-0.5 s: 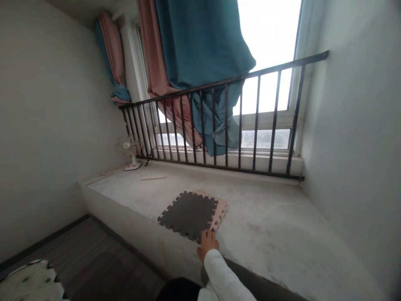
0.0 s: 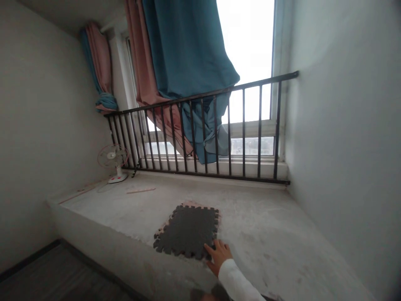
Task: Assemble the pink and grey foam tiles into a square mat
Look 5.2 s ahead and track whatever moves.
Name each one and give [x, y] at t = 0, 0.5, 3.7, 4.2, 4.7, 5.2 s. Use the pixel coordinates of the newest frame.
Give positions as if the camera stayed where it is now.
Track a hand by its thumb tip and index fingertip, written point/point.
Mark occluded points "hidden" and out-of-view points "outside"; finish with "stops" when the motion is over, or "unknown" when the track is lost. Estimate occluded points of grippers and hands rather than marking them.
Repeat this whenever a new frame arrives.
grey foam tile: [189, 231] [306, 269] hidden hidden hidden [312, 268]
pink foam tile: [209, 233] [209, 233] [240, 241] [238, 242] [236, 244] [233, 245]
right hand: [208, 265]/[205, 245] outside unknown

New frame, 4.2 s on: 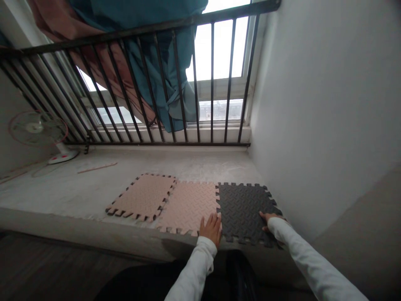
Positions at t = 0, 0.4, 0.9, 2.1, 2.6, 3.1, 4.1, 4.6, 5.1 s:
pink foam tile: [143, 196] [143, 196] [143, 196] [143, 195] [165, 183] [239, 209] [240, 182] [238, 172] [233, 170]
left hand: [221, 230]/[221, 218] [222, 230]/[222, 217] [224, 232]/[216, 217] [156, 211]/[158, 210] [183, 191]/[186, 184] [227, 253]/[229, 241] [187, 229]/[182, 217] [186, 232]/[182, 219] [185, 232]/[181, 219]

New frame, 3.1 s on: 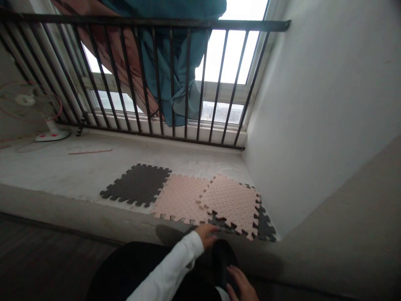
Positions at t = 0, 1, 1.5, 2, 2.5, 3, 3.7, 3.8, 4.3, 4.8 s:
pink foam tile: [230, 203] [232, 181] [231, 172] [227, 170] [230, 171] stops
grey foam tile: [138, 184] [138, 184] [138, 184] [138, 184] [138, 184] [138, 184] [138, 184] [142, 181] [139, 182] [185, 164]
left hand: [215, 239]/[218, 230] [180, 218]/[176, 207] [178, 221]/[175, 209] [177, 221]/[175, 209] [177, 220]/[174, 209] [177, 219]/[174, 209] [161, 205]/[165, 201] [154, 202]/[160, 197] [154, 192]/[158, 190] [200, 167]/[201, 162]
right hand: [227, 276]/[226, 265] [237, 197]/[233, 190] [237, 185]/[232, 180] [228, 161]/[231, 154] [212, 186]/[216, 179] [233, 176]/[238, 171] [237, 186]/[242, 181] [237, 186]/[242, 182] [237, 186]/[239, 181] [237, 187]/[239, 182]

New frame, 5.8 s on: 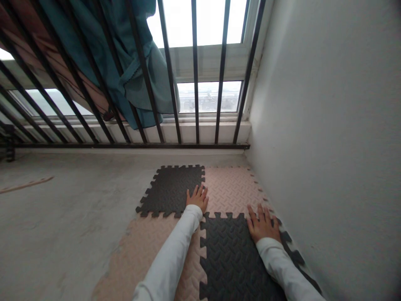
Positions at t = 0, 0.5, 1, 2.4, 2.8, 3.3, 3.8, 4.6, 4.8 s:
grey foam tile: [239, 255] [239, 255] [239, 255] [239, 255] [239, 255] hidden hidden outside outside
pink foam tile: [157, 253] [157, 253] [157, 253] [157, 253] [157, 253] [154, 273] [147, 297] [152, 294] [147, 296]
pink foam tile: [233, 189] [233, 189] [233, 189] [233, 189] [233, 189] [233, 196] [240, 211] [238, 200] [238, 200]
grey foam tile: [174, 189] [175, 190] [175, 190] [175, 190] [175, 190] [169, 194] [167, 204] [174, 199] [174, 199]
left hand: [207, 197]/[207, 188] [177, 210]/[170, 198] [153, 215]/[147, 204] [167, 252]/[167, 232] outside outside outside outside outside
right hand: [248, 218]/[248, 206] [249, 217]/[250, 205] [206, 195]/[216, 182] [181, 269]/[189, 239] outside unknown

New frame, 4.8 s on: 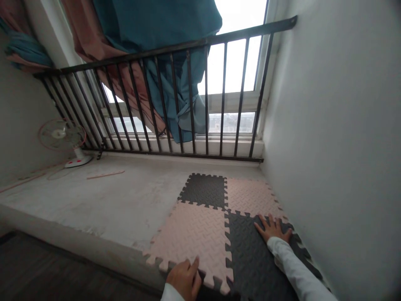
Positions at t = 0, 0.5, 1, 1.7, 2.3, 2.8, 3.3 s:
pink foam tile: [193, 237] [164, 192] [129, 138] [204, 191] [204, 189] [165, 179] [138, 212]
grey foam tile: [204, 190] [204, 190] [204, 190] [196, 196] [188, 202] [132, 187] hidden

